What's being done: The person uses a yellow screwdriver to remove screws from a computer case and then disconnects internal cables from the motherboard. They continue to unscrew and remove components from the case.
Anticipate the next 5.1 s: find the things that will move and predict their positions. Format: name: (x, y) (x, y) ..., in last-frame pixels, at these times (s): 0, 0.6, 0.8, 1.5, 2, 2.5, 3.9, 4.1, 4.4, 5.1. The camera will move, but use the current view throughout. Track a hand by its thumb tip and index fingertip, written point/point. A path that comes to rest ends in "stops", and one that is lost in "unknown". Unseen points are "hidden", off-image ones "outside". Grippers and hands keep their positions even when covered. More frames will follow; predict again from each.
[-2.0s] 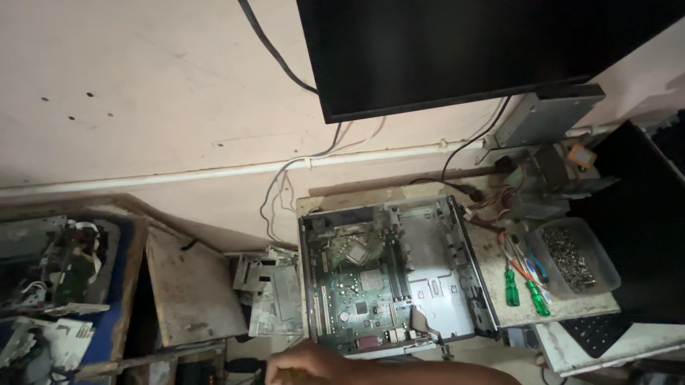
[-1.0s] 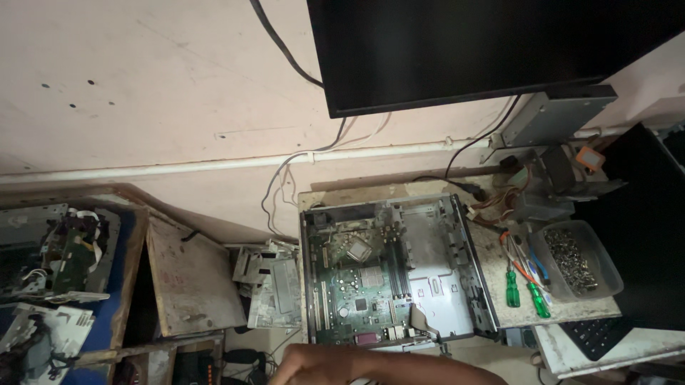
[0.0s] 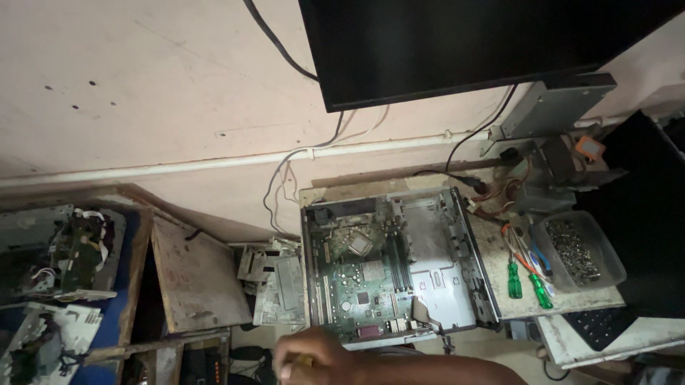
yellow screwdriver: (300, 361) (298, 354) (305, 356) (295, 370) (302, 360) (297, 344) (296, 362) (315, 368) (310, 371) (298, 363)
left hand: (279, 359)/(286, 369) (276, 369)/(289, 377) (276, 352)/(287, 370) (273, 357)/(282, 376) (317, 367)/(318, 352) (318, 356)/(316, 346) (306, 372)/(303, 358) (312, 366)/(304, 347) (318, 363)/(309, 343) (301, 367)/(305, 344)
right hand: (288, 372)/(293, 378) (284, 374)/(294, 378) (295, 363)/(300, 370) (285, 369)/(291, 379) (289, 373)/(314, 372) (286, 352)/(297, 363) (279, 358)/(279, 378) (295, 320)/(286, 341) outside/(285, 364) (348, 302)/(340, 292)

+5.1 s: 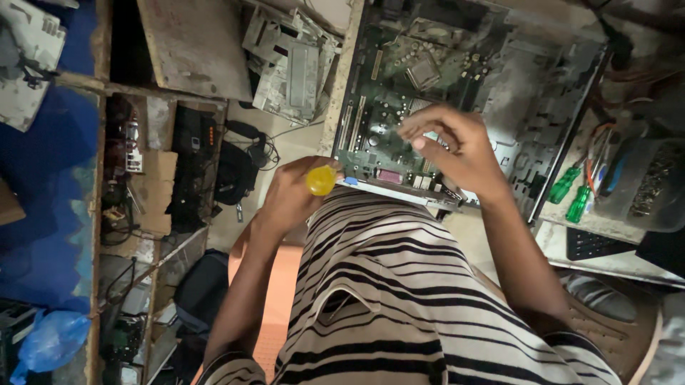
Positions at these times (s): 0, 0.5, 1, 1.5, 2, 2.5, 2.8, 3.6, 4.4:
yellow screwdriver: (322, 180) (327, 206) (331, 199) (339, 187) (322, 189) (323, 186) (357, 194) (563, 259) (552, 271)
left hand: (323, 185)/(336, 165) (357, 184)/(358, 171) (392, 179)/(393, 171) (383, 178)/(384, 172) (362, 177)/(363, 171) (361, 176)/(364, 170) (380, 200)/(394, 186) (439, 205)/(441, 191) (431, 219)/(437, 197)
right hand: (413, 142)/(407, 126) (375, 166)/(365, 140) (433, 151)/(432, 141) (582, 137)/(584, 131) (574, 142)/(577, 139) (567, 146)/(572, 136) (582, 159)/(583, 152) (670, 326)/(584, 296) (655, 346)/(573, 319)

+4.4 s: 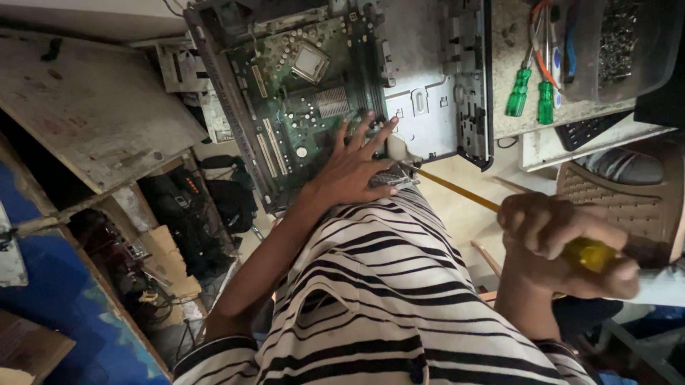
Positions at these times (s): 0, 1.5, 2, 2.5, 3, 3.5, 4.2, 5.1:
yellow screwdriver: (514, 217) (474, 212) (450, 190) (443, 175) (435, 174) (445, 175) (433, 174) (443, 172)
left hand: (394, 196)/(392, 168) (418, 192)/(433, 172) (411, 179)/(423, 177) (412, 169)/(420, 167) (411, 171)/(420, 164) (414, 171)/(418, 169) (407, 166)/(409, 162) (405, 166)/(410, 161)
right hand: (637, 266)/(551, 259) (493, 236)/(474, 236) (471, 205)/(449, 216) (463, 201)/(464, 198) (446, 196)/(447, 197) (461, 191)/(442, 191) (444, 201)/(447, 200) (470, 198)/(434, 185)

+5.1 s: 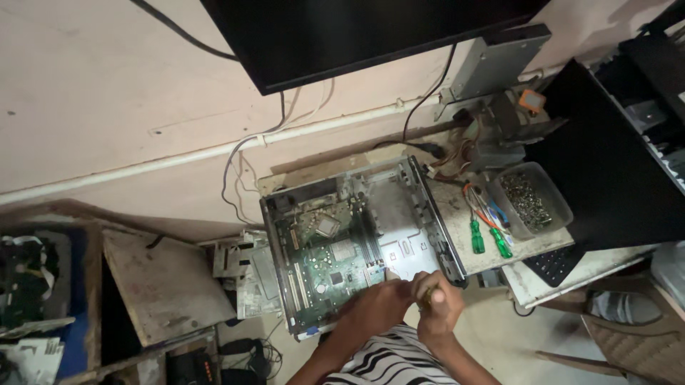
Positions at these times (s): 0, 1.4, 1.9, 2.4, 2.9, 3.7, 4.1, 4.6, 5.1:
right hand: (442, 293)/(422, 299) (427, 284)/(421, 297) (421, 294)/(427, 302) (426, 293)/(433, 304) (422, 286)/(423, 302) (432, 283)/(427, 300) (421, 287)/(430, 305) (427, 279)/(432, 293) (424, 288)/(432, 297)

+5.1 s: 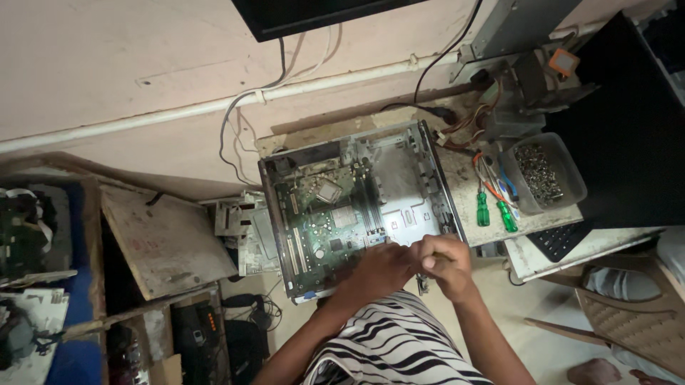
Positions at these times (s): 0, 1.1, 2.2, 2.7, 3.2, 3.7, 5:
yellow screwdriver: (424, 260) (422, 255) (431, 253) (432, 257) (428, 261) (437, 271) (415, 274)
left hand: (412, 271)/(411, 267) (406, 267)/(410, 264) (415, 271)/(413, 264) (413, 271)/(415, 265) (413, 271)/(410, 264) (414, 276)/(420, 272) (398, 269)/(409, 258)
right hand: (425, 259)/(433, 267) (423, 252)/(427, 262) (437, 245)/(429, 261) (437, 251)/(434, 265) (465, 267)/(430, 238) (477, 266)/(429, 250) (413, 261)/(409, 245)

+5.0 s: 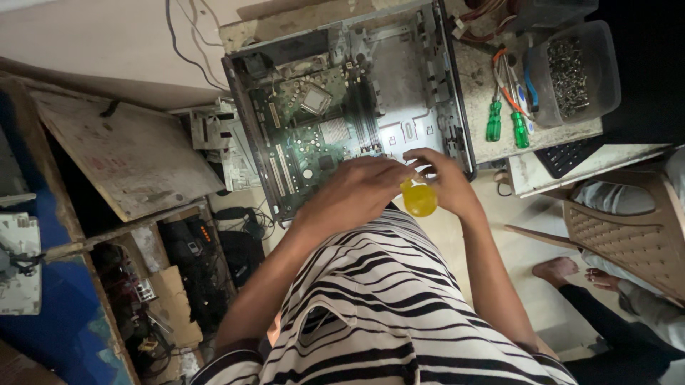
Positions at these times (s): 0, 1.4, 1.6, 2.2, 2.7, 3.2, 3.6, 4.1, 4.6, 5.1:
yellow screwdriver: (415, 195) (297, 213) (280, 214) (297, 184) (376, 146) (528, 105) (521, 115) (517, 105) (515, 93) (511, 90)
left hand: (397, 188)/(410, 176) (311, 186)/(323, 185) (299, 180)/(306, 181) (293, 157)/(292, 154) (359, 165)/(378, 148) (340, 187)/(340, 165) (341, 188)/(338, 169) (342, 192)/(343, 171) (341, 190)/(342, 170) (265, 105)/(257, 90)
right hand: (410, 176)/(407, 158) (484, 72)/(489, 65) (500, 77)/(497, 70) (460, 146)/(447, 141) (405, 187)/(402, 182) (529, 151)/(539, 148) (522, 150)/(530, 149) (520, 146)/(529, 134) (515, 130)/(529, 114) (520, 128)/(538, 122)

